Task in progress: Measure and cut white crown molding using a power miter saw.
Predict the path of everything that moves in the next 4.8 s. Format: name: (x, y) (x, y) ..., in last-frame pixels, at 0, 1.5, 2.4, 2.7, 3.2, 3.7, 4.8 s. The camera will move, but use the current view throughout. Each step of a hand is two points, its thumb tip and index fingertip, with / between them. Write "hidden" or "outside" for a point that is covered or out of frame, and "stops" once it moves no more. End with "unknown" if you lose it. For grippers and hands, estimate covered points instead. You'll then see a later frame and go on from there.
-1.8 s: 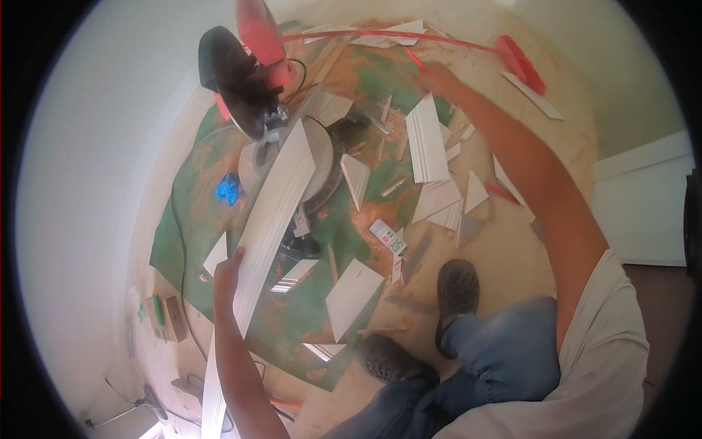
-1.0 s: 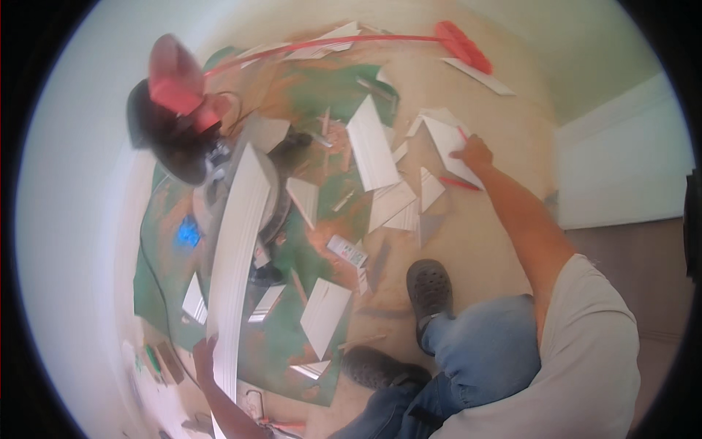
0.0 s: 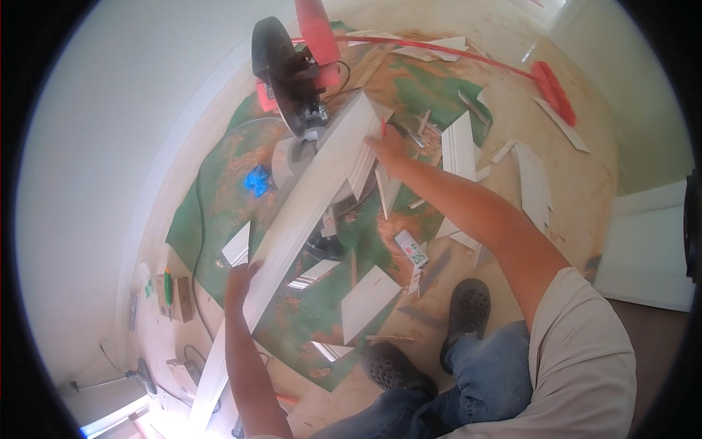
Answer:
long white crown molding: (280, 247) (278, 261) (279, 252) (285, 250) (288, 230) (286, 248) (280, 251)
red pencil: (384, 128) (365, 132) (369, 129) (382, 125) (519, 166) (552, 177) hidden
white parallelogram molding piece: (363, 159) (336, 159) (339, 151) (350, 147) (494, 190) (539, 206) hidden
left hand: (260, 262)/(255, 277) (280, 242)/(269, 248) (290, 225)/(279, 233) stops
right hand: (367, 139)/(379, 133) (349, 147)/(367, 140) (350, 143)/(368, 137) (363, 139)/(376, 139) (507, 171)/(508, 175) (546, 184)/(549, 184) (302, 2)/(325, 2)

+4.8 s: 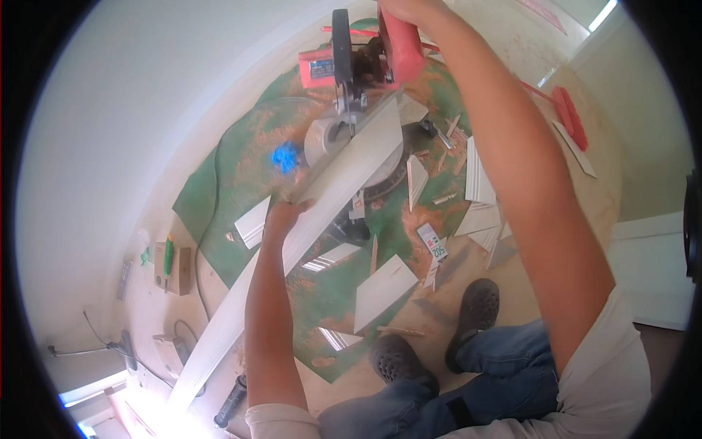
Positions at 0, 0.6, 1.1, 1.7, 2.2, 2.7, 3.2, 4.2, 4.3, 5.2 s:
long white crown molding: (298, 230) (273, 259) (262, 277) (261, 281) (258, 282) (258, 281) (264, 276) (265, 262) (261, 266) (279, 247)
red and gray miter saw: (356, 88) (369, 112) (367, 119) (367, 125) (367, 133) (372, 138) (359, 102) (358, 92) stops
red pencil: hidden (429, 42) (437, 59) (440, 86) (440, 114) (436, 151) (415, 14) (445, 53) (441, 85) (476, 136)
white parallelogram molding piece: hidden hidden hidden hidden hidden hidden (381, 142) (381, 142) (381, 142) (451, 144)
left hand: (312, 204)/(297, 209) (319, 201)/(303, 203) (323, 194)/(305, 205) (322, 197)/(303, 205) (321, 198)/(304, 201) (323, 197)/(304, 199) (320, 199)/(304, 203) (297, 225)/(276, 221) (298, 225)/(277, 220) (298, 258)/(270, 218)
right hand: outside (385, 55)/(410, 47) (393, 69)/(414, 57) (393, 92)/(417, 79) (396, 117)/(414, 102) (399, 150)/(417, 133) (383, 28)/(391, 36) (427, 58)/(422, 68) (426, 97)/(426, 104) (466, 129)/(468, 128)

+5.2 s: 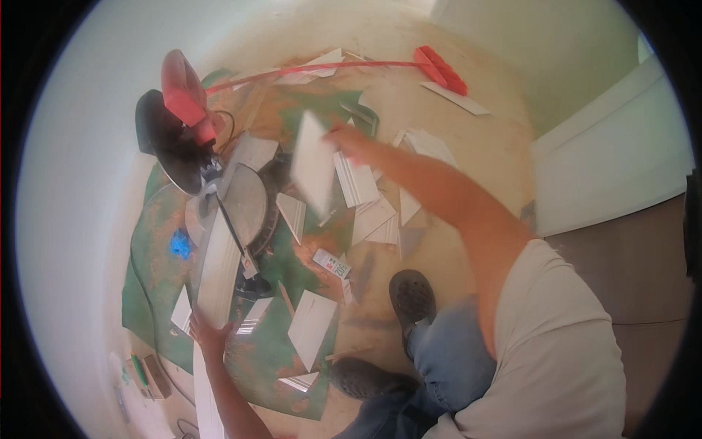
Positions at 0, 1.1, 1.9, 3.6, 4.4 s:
red pencil: (335, 143) (451, 157) (436, 160) (519, 199) (466, 168)
white parallelogram molding piece: (434, 153) (434, 153) (417, 158) hidden hidden
white parallelogram molding piece: (313, 162) (438, 186) (437, 187) (505, 209) (500, 191)
right hand: (322, 141)/(324, 138) (438, 175)/(452, 155) (429, 186)/(440, 164) (501, 208)/(516, 202) (463, 174)/(467, 169)

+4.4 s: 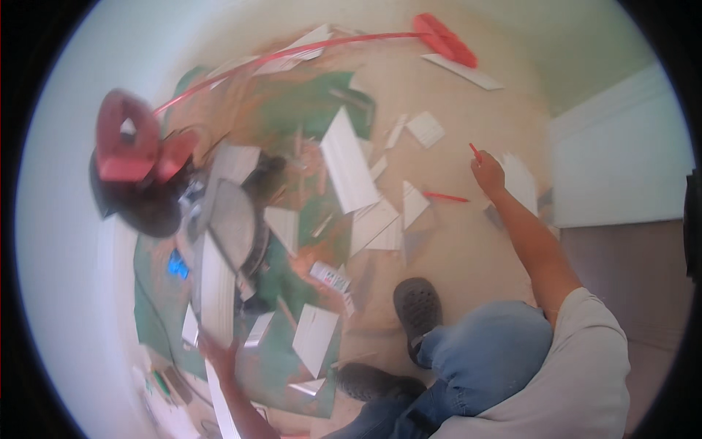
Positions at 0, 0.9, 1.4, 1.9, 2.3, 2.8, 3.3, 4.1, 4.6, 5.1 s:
long white crown molding: (218, 335) (234, 362) (252, 384) (254, 376) (255, 377) (240, 340) (246, 346) (238, 297) (233, 236) (237, 236)
red pencil: (476, 154) (381, 165) (349, 220) (305, 151) (318, 114) (300, 170) (290, 128) (275, 176) (267, 173) (292, 178)
left hand: (236, 341)/(197, 324) (250, 376)/(216, 365) (270, 340)/(234, 334) (269, 397)/(234, 393) (266, 406)/(234, 402) (260, 362)/(221, 358) (263, 375)/(224, 371) (255, 373)/(218, 364) (243, 365)/(206, 353) (242, 389)/(206, 381)
right hand: (473, 161)/(478, 155) (381, 178)/(383, 179) (306, 207)/(308, 208) (295, 153)/(297, 155) (308, 117)/(309, 113) (287, 163)/(286, 152) (281, 142)/(284, 144) (267, 188)/(275, 194) (263, 183)/(268, 191) (292, 196)/(298, 200)

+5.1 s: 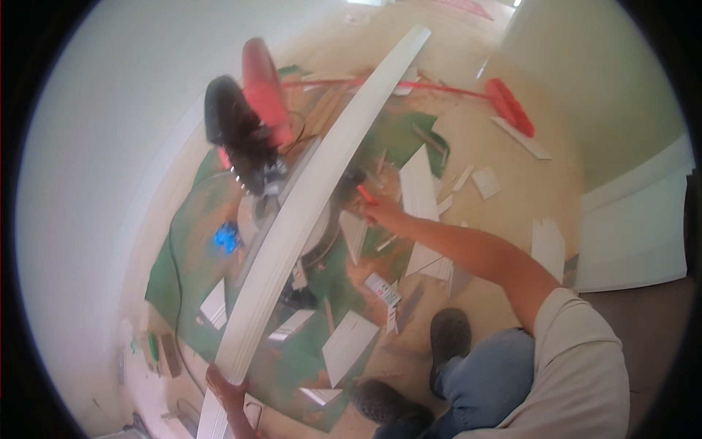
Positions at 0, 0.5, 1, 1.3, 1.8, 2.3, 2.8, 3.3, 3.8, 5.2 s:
long white crown molding: (291, 233) (288, 235) (281, 251) (279, 251) (282, 246) (280, 251) (283, 245) (287, 237) stops
red and gray miter saw: (263, 165) (263, 165) (263, 165) (263, 165) (276, 168) (281, 160) (255, 191) (250, 193) (250, 201) (241, 212)
red pencil: (365, 194) (349, 233) (359, 234) (334, 304) (320, 288) (321, 282) (362, 207) (360, 194) (353, 185) (350, 177)
small triangular molding offcut: (353, 233) (353, 233) (362, 262) (317, 362) (293, 377) stops
left hand: (244, 381)/(210, 361) (275, 316)/(233, 297) (270, 321)/(232, 301) (270, 320)/(231, 300) (273, 294)/(233, 280) stops
right hand: (361, 210)/(364, 215) (353, 250)/(358, 242) (357, 252)/(371, 232) (332, 317)/(344, 309) (312, 301)/(307, 299) (315, 299)/(317, 299) (367, 222)/(378, 222) (366, 202)/(359, 168) (368, 203)/(354, 167) (364, 190)/(354, 170)

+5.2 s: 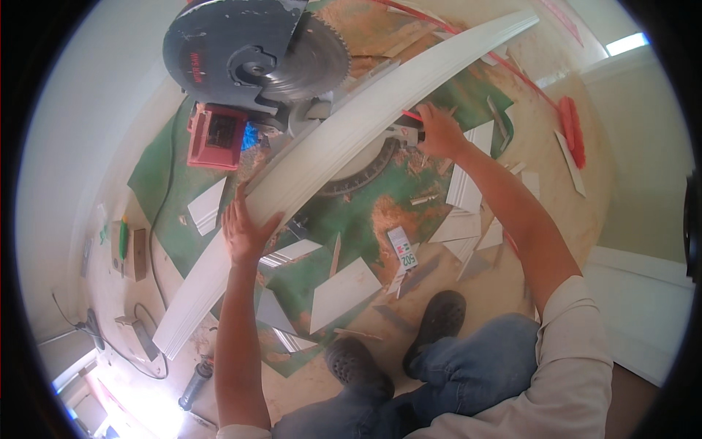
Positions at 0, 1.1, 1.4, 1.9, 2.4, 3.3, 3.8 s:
long white crown molding: (327, 151) (327, 150) (327, 151) (326, 150) (327, 151) (319, 155) (333, 131)
red and gray miter saw: (269, 108) (268, 111) (268, 111) (265, 112) (266, 111) (259, 113) (250, 117)
red pencil: (412, 116) (422, 105) (425, 107) (430, 108) (433, 110) (432, 121) (417, 114)
left hand: (279, 214)/(242, 183) (279, 213)/(240, 181) (279, 214)/(240, 184) (278, 215)/(238, 183) (280, 214)/(241, 182) (273, 220)/(233, 190) (264, 221)/(226, 191)
right hand: (421, 136)/(422, 111) (417, 112)/(433, 114) (417, 113)/(435, 121) (418, 109)/(418, 123) (422, 114)/(420, 128) (423, 123)/(419, 127) (410, 132)/(420, 122)

